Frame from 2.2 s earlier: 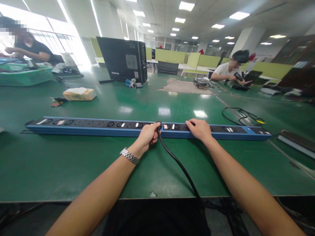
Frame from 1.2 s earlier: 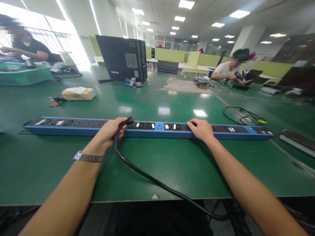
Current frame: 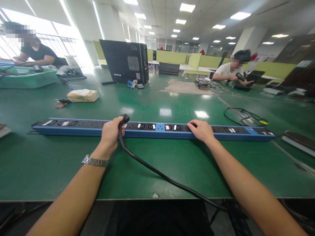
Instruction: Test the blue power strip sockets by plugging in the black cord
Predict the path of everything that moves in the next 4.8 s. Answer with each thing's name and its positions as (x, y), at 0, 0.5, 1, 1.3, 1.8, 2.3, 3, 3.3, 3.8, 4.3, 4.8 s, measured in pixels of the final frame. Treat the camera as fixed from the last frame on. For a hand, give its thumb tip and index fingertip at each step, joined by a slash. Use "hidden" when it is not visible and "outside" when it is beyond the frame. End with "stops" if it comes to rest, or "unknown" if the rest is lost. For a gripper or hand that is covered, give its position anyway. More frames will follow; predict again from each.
left hand: (123, 118)/(123, 125) (130, 121)/(127, 129) (130, 121)/(126, 130) (131, 121)/(127, 130) (130, 120)/(126, 130) (132, 121)/(126, 130) (131, 123)/(128, 132) (132, 123)/(130, 133) (132, 123)/(130, 132) stops

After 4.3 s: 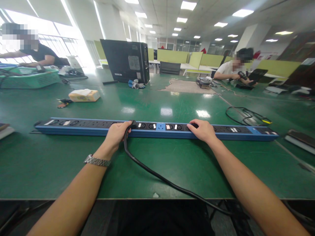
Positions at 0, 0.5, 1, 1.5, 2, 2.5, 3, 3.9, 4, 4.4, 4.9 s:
black power cord with plug: (157, 176) (157, 174) (158, 174) (157, 175) (156, 177) (156, 176) (177, 169) (177, 164) stops
left hand: (133, 122)/(130, 131) (132, 121)/(129, 130) (131, 120)/(129, 129) (132, 123)/(130, 132) (133, 124)/(131, 133) (133, 123)/(132, 132) (161, 123)/(161, 132) (153, 115)/(152, 125) (150, 114)/(150, 118) (152, 122)/(152, 125) (152, 122)/(151, 125)
right hand: (189, 125)/(190, 124) (189, 124)/(189, 124) (189, 124)/(189, 125) (189, 124)/(189, 125) (190, 124)/(189, 125) (189, 124)/(190, 125) (189, 124)/(190, 124) (190, 123)/(190, 124) (188, 118)/(188, 121) (149, 93)/(159, 103) (156, 124)/(161, 124)

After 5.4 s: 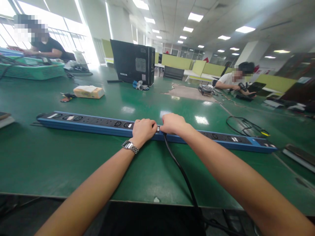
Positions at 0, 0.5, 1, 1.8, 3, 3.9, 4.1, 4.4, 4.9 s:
black power cord with plug: (181, 168) (218, 161) (222, 164) (217, 168) (219, 167) (211, 171) (213, 170) (237, 166) (256, 168)
right hand: (162, 127)/(164, 125) (188, 111)/(188, 113) (191, 127)/(191, 129) (190, 126)/(190, 129) (192, 127)/(191, 129) (187, 125)/(192, 127) (191, 126)/(194, 128) (211, 121)/(215, 123) (223, 133)/(224, 133)

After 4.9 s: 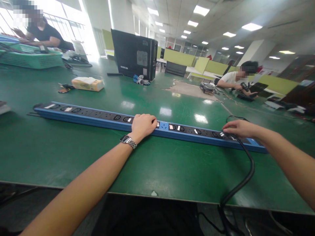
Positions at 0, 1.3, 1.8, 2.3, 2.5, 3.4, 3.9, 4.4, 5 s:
black power cord with plug: (253, 167) (247, 172) (244, 173) (244, 174) (243, 172) (257, 165) (280, 181) (278, 184) (278, 182)
right hand: (222, 131)/(224, 132) (218, 130)/(223, 131) (207, 126)/(211, 131) (207, 125)/(213, 132) (208, 124)/(213, 132) (231, 118)/(240, 121) (243, 135)/(247, 136) (240, 136)/(246, 139) (243, 134)/(248, 139)

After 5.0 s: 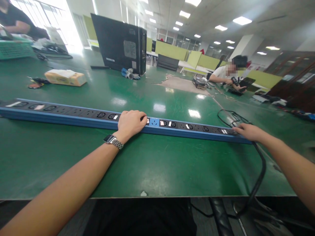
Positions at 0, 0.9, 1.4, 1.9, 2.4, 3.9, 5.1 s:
black power cord with plug: (263, 170) (267, 174) (275, 169) (270, 173) (268, 174) (256, 170) (226, 162)
right hand: (233, 128)/(237, 132) (236, 130)/(242, 132) (242, 123)/(249, 126) (231, 127)/(236, 129) (230, 128)/(236, 128) (211, 124)/(217, 128) (184, 118)/(192, 128)

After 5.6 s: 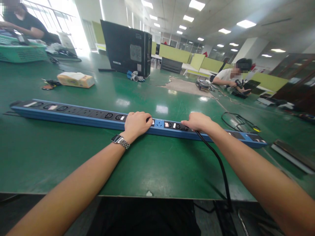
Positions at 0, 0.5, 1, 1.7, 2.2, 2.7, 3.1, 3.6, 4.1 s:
black power cord with plug: (221, 165) (217, 167) (216, 166) (212, 161) (185, 156) (176, 164) stops
left hand: (152, 119)/(150, 120) (151, 119)/(150, 119) (151, 118)/(151, 119) (196, 132)/(196, 128) (157, 105)/(155, 95) (159, 121)/(161, 114) (160, 120)/(161, 115) (165, 125)/(164, 119) (166, 120)/(164, 112)
right hand: (181, 122)/(189, 125) (180, 124)/(186, 125) (193, 118)/(195, 123) (195, 118)/(196, 125) (195, 120)/(195, 124) stops

